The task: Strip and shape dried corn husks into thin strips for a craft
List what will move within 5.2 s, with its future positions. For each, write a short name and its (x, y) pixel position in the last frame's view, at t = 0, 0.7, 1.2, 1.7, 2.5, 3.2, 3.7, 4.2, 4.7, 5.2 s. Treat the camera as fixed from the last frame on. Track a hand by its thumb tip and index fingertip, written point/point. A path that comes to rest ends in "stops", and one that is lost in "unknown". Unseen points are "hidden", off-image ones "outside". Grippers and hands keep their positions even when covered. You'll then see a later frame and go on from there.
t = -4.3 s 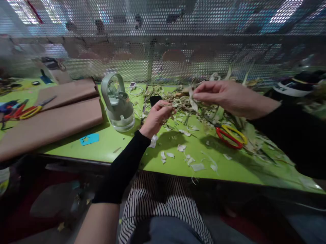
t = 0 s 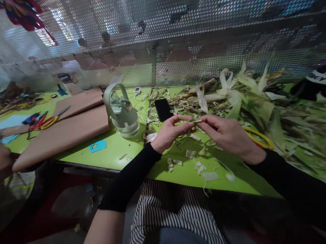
thin corn husk strip bundle: (195, 123) (195, 124) (197, 119) (189, 119) (185, 117) (188, 121) (193, 127) (186, 116) (193, 121) (199, 127)
left hand: (197, 122)/(190, 120) (194, 129)/(193, 124) (193, 125)/(192, 128) (193, 125)/(188, 122) (192, 119)/(183, 122) (197, 126)/(186, 124) (189, 126)/(190, 126) (183, 122)/(185, 121) (187, 128)/(185, 129) (199, 132)/(192, 136)
right hand: (195, 123)/(194, 127) (193, 126)/(197, 130) (199, 115)/(207, 122) (189, 123)/(202, 128) (190, 124)/(191, 130) (195, 127)/(190, 126) (194, 134)/(190, 134) (224, 118)/(223, 117) (189, 128)/(187, 122) (196, 133)/(195, 136)

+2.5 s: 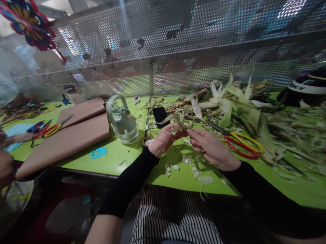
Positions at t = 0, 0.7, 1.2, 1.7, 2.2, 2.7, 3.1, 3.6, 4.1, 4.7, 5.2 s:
thin corn husk strip bundle: (178, 123) (181, 127) (187, 132) (180, 122) (186, 127) (192, 133) (194, 130) (187, 134) (183, 136) (183, 135) (197, 137)
left hand: (185, 125)/(177, 128) (189, 131)/(180, 130) (183, 131)/(183, 131) (177, 128)/(179, 127) (181, 133)/(180, 135) (192, 137)/(186, 141) (187, 137)/(183, 140) (182, 133)/(180, 136) (177, 127)/(175, 129) (180, 130)/(178, 132) (192, 145)/(192, 148)
right hand: (183, 129)/(185, 135) (188, 132)/(184, 131) (188, 139)/(185, 139) (213, 124)/(212, 123) (182, 134)/(181, 128) (189, 138)/(189, 141) (188, 130)/(189, 137) (183, 129)/(188, 137) (189, 134)/(193, 141) (184, 133)/(185, 136) (194, 121)/(201, 126)

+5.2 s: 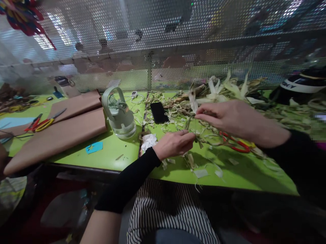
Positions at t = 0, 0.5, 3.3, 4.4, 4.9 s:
thin corn husk strip bundle: (195, 132) (186, 127) (195, 131) (185, 129) (190, 131)
left hand: (190, 141)/(189, 143) (181, 119)/(176, 123) (189, 132)/(186, 136) (185, 129)/(183, 132) (188, 134)/(186, 137)
right hand: (193, 117)/(199, 122) (187, 123)/(192, 127) (193, 130)/(193, 137) (185, 130)/(188, 140) (190, 127)/(194, 140)

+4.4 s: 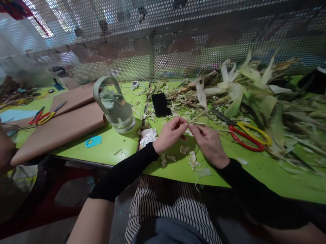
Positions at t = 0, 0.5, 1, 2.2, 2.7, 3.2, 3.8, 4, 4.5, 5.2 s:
thin corn husk strip bundle: (189, 124) (194, 126) (190, 129) (187, 126) (182, 129) (182, 129) (185, 127) (185, 127) (184, 128) (181, 126)
left hand: (189, 124)/(186, 127) (192, 129)/(189, 133) (191, 118)/(187, 125) (191, 124)/(182, 127) (186, 124)/(180, 125) (181, 123)/(178, 124) (184, 125)/(180, 126) (183, 126)/(180, 126) (183, 127)/(180, 127) (180, 125)/(177, 122)
right hand: (188, 125)/(192, 136) (195, 122)/(199, 135) (189, 126)/(192, 136) (187, 120)/(188, 117) (180, 129)/(186, 130) (182, 129)/(186, 133) (186, 125)/(187, 129) (187, 123)/(187, 123) (185, 127)/(186, 129) (184, 127)/(184, 129)

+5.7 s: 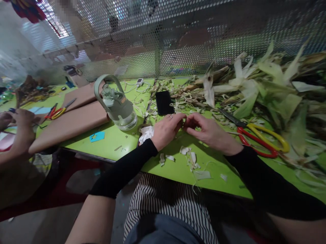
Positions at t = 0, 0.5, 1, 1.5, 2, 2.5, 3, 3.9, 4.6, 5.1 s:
left hand: (181, 122)/(185, 118) (180, 122)/(184, 113) (181, 118)/(178, 108) (181, 125)/(181, 111) (178, 128)/(182, 116) (179, 128)/(183, 117) (178, 126)/(184, 119) (179, 126)/(186, 120) (174, 124)/(175, 127) (179, 124)/(179, 128)
right hand: (185, 128)/(187, 126) (184, 127)/(187, 126) (183, 122)/(184, 118) (183, 126)/(186, 129) (184, 126)/(186, 127) (187, 121)/(191, 122) (188, 121)/(189, 123) (185, 127)/(185, 129) (189, 129)/(191, 133) (193, 114)/(199, 117)

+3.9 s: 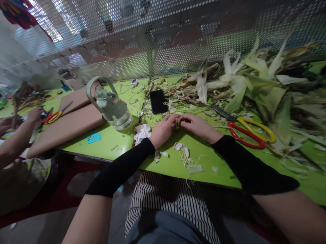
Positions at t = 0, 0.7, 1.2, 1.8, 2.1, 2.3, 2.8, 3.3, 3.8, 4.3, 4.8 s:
left hand: (172, 123)/(179, 117) (168, 121)/(170, 124) (173, 121)/(173, 125) (172, 117)/(170, 122) (173, 119)/(170, 125) (177, 120)/(175, 122) (181, 123)/(177, 124) (175, 117)/(172, 120) (175, 118)/(172, 119) (173, 120)/(172, 116) (173, 123)/(173, 124)
right hand: (179, 123)/(179, 126) (182, 126)/(184, 129) (184, 111)/(190, 113) (175, 116)/(182, 119) (173, 120)/(180, 123) (177, 115)/(181, 118) (175, 117)/(176, 118) (175, 118)/(175, 119) (174, 120)/(175, 121) (176, 118)/(178, 122) (174, 118)/(178, 122)

